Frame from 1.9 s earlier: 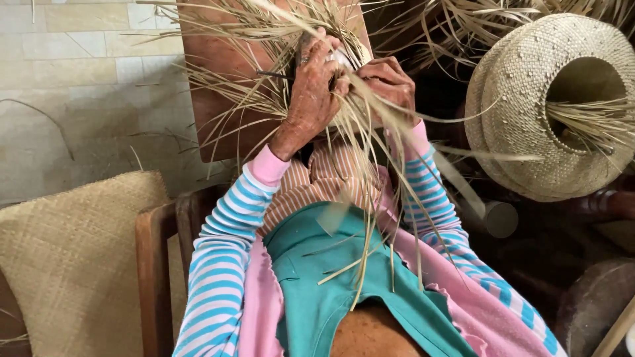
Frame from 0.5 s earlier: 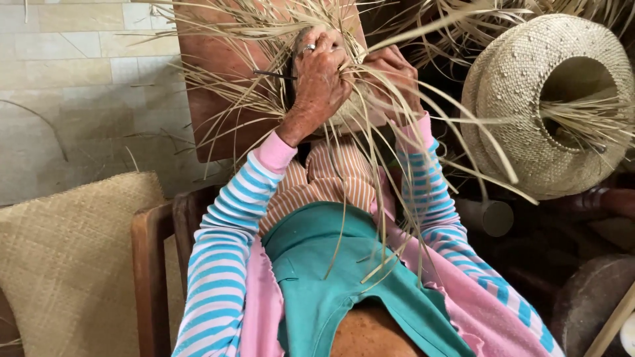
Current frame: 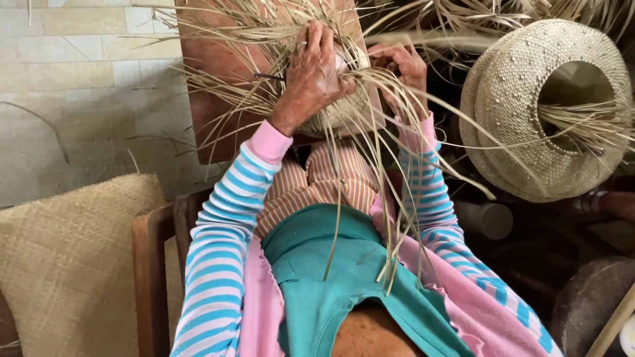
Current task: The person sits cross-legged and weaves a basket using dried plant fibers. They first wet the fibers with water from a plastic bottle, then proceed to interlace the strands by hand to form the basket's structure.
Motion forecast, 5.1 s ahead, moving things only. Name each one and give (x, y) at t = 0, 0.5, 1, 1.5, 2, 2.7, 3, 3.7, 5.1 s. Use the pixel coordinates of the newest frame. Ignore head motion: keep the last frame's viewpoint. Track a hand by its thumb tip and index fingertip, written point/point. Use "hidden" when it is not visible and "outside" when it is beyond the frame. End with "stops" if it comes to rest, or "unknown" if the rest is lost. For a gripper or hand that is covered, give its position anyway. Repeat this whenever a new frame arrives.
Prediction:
left hand: (358, 79)/(332, 37) (362, 81)/(361, 53) (344, 76)/(346, 71) (354, 67)/(346, 64) (360, 67)/(347, 69) (353, 70)/(349, 61) (371, 70)/(351, 64) (357, 70)/(355, 58) (333, 87)/(304, 72)
right hand: (368, 77)/(366, 57) (385, 75)/(378, 54) (361, 67)/(361, 65) (371, 74)/(369, 66) (379, 75)/(374, 58) (370, 64)/(370, 58) (368, 73)/(367, 62) (378, 60)/(370, 58) (327, 127)/(378, 44)

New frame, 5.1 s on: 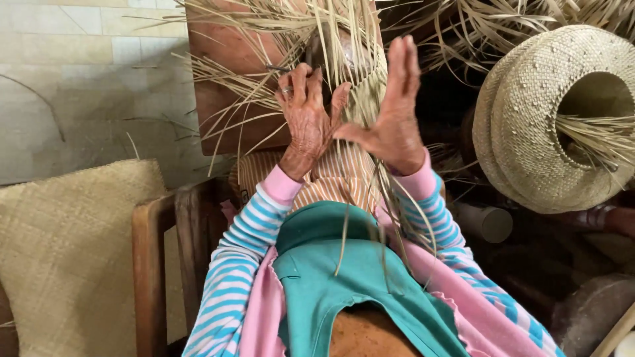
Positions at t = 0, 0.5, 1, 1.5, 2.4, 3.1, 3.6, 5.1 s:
partly woven straw basket: (347, 79) (338, 74) (323, 76) (332, 68) (334, 51) (347, 57) (345, 68) (369, 58)
left hand: (346, 87)/(317, 68) (332, 100)/(307, 76) (272, 66)/(262, 58) (329, 101)/(321, 88) (335, 86)/(318, 84) (335, 85)/(317, 93) (336, 91)/(315, 98) (409, 126)/(402, 81)
right hand: (339, 132)/(401, 48) (412, 126)/(410, 77) (406, 86)/(396, 58) (378, 74)/(367, 78) (376, 51)/(354, 56) (383, 65)/(369, 73) (391, 80)/(373, 100) (429, 85)/(417, 69)

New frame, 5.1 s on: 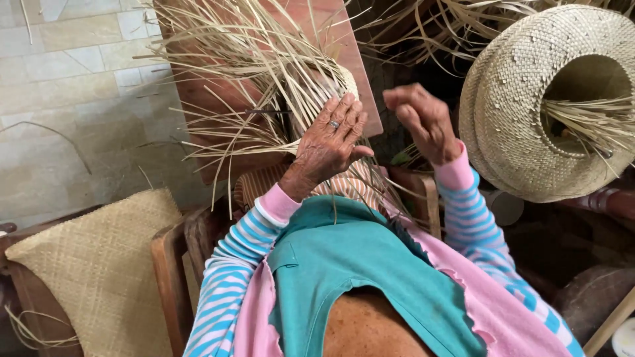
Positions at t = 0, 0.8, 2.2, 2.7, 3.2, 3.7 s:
left hand: (379, 154)/(367, 114) (369, 167)/(363, 128) (365, 146)/(354, 113) (364, 144)/(351, 122) (366, 144)/(353, 120) (364, 143)/(354, 116)
right hand: (392, 115)/(381, 98) (356, 77)/(354, 83) (350, 76)/(351, 82) (359, 80)/(360, 83) (362, 80)/(358, 80) (356, 78)/(352, 82)

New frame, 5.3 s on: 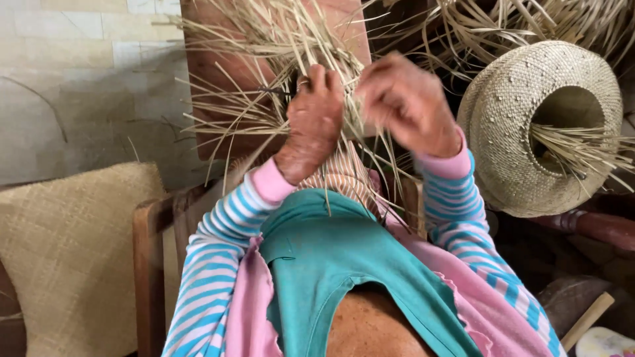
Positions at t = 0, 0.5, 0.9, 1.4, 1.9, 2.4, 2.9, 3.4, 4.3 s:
partly woven straw basket: (335, 91) (327, 94) (325, 90) (321, 89) (317, 93) (314, 92) (304, 94) (303, 96) (324, 96)
left hand: (343, 93)/(330, 80) (316, 111)/(306, 99) (316, 114)/(310, 98) (320, 122)/(312, 98) (310, 114)/(309, 100) (311, 117)/(308, 101) (305, 115)/(305, 105) (307, 117)/(306, 105) (314, 109)/(306, 94)
right hand: (357, 116)/(358, 106) (346, 109)/(349, 82) (357, 97)/(363, 70) (343, 105)/(352, 78) (328, 112)/(327, 100) (314, 112)/(314, 103) (303, 106)/(302, 96) (295, 103)/(303, 102) (379, 119)/(390, 78)

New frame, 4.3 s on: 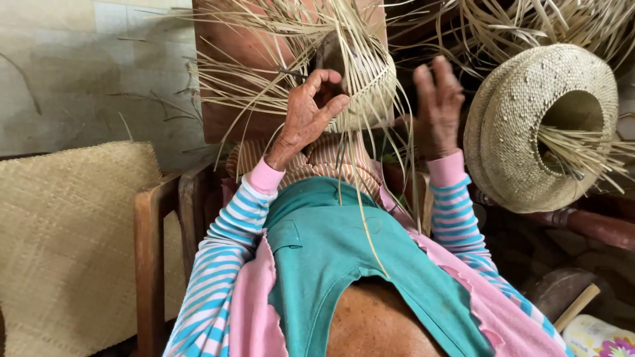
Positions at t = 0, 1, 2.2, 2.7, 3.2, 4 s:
left hand: (346, 97)/(337, 81) (347, 101)/(345, 82) (353, 103)/(356, 97) (352, 95)/(344, 65) (355, 94)/(358, 83) (359, 98)/(343, 55)
right hand: (402, 111)/(422, 70) (394, 111)/(409, 69) (359, 103)/(365, 96) (363, 109)/(358, 107) (362, 89)/(368, 76) (370, 78)/(368, 72)

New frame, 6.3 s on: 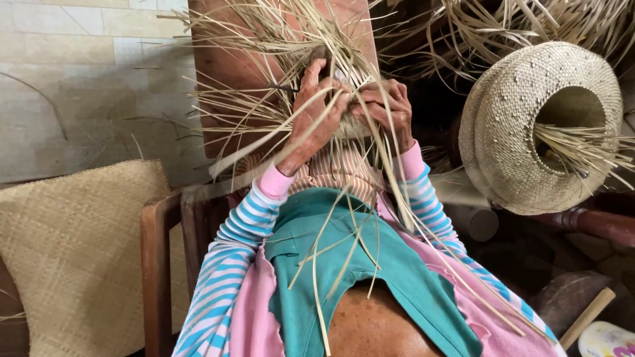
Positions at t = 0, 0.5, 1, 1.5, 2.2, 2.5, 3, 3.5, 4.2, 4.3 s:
partly woven straw basket: (345, 94) (342, 93) (346, 92) (348, 93) (348, 89) (348, 91) (349, 90) (349, 87) (353, 84) (354, 85)
left hand: (346, 93)/(344, 88) (357, 95)/(338, 72) (343, 95)/(347, 66) (359, 93)/(327, 54) (357, 90)/(343, 84) (352, 82)/(355, 78) (366, 83)/(355, 67) (356, 84)/(352, 64) (367, 75)/(353, 53) (371, 82)/(351, 51)
right hand: (353, 109)/(357, 111) (359, 86)/(361, 81) (360, 113)/(358, 110) (355, 81)/(364, 72) (371, 91)/(390, 76) (366, 89)/(364, 94) (367, 76)/(370, 66) (369, 69)/(365, 65) (371, 79)/(373, 72) (370, 69)/(370, 67)

